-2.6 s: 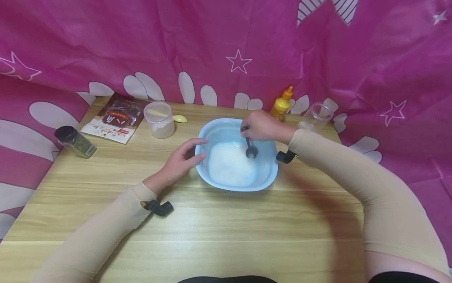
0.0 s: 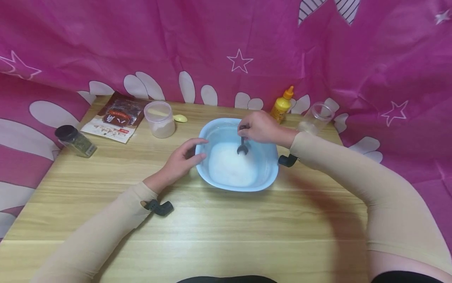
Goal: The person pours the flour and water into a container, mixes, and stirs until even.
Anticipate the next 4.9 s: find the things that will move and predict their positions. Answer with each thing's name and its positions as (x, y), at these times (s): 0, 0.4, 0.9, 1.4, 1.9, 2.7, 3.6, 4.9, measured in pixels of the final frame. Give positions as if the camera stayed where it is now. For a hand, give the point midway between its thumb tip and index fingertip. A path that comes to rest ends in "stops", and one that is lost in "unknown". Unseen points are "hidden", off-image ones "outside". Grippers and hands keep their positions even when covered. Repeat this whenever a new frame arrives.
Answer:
dark spoon: (243, 145) (226, 156) (245, 147) (228, 149) (247, 153) (246, 143) (237, 141) (237, 141)
right hand: (233, 135) (222, 141) (234, 137) (224, 137) (237, 142) (237, 134) (230, 132) (231, 131)

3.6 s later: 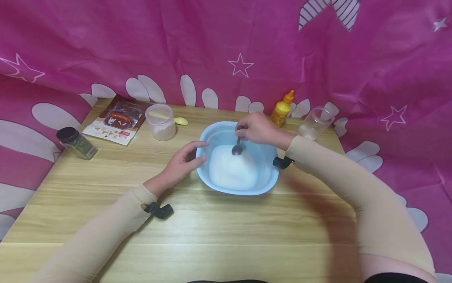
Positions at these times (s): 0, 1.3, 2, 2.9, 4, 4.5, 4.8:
dark spoon: (238, 144) (237, 144) (228, 170) (243, 143) (233, 143) (221, 149) (223, 167)
right hand: (230, 135) (232, 134) (221, 156) (232, 136) (230, 131) (220, 139) (220, 156)

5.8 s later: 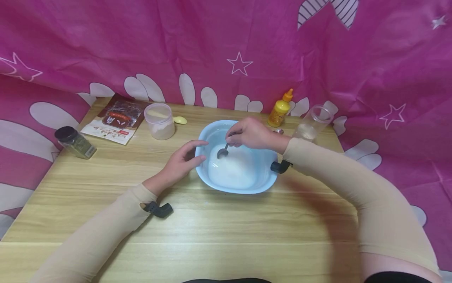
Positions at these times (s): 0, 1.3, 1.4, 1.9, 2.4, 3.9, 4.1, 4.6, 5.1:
dark spoon: (225, 149) (237, 145) (232, 146) (240, 148) (233, 154) (254, 135) (258, 131) (269, 126) (277, 127)
right hand: (223, 142) (232, 135) (229, 136) (233, 137) (229, 143) (250, 128) (255, 124) (267, 121) (281, 120)

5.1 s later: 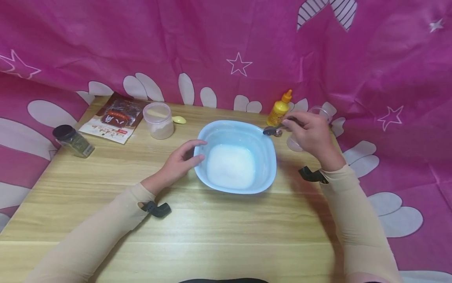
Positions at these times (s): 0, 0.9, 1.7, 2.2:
dark spoon: (276, 127) (287, 141) (285, 155) (284, 156)
left hand: (200, 150) (200, 150) (196, 144) (175, 144)
right hand: (280, 120) (289, 136) (284, 166) (284, 170)

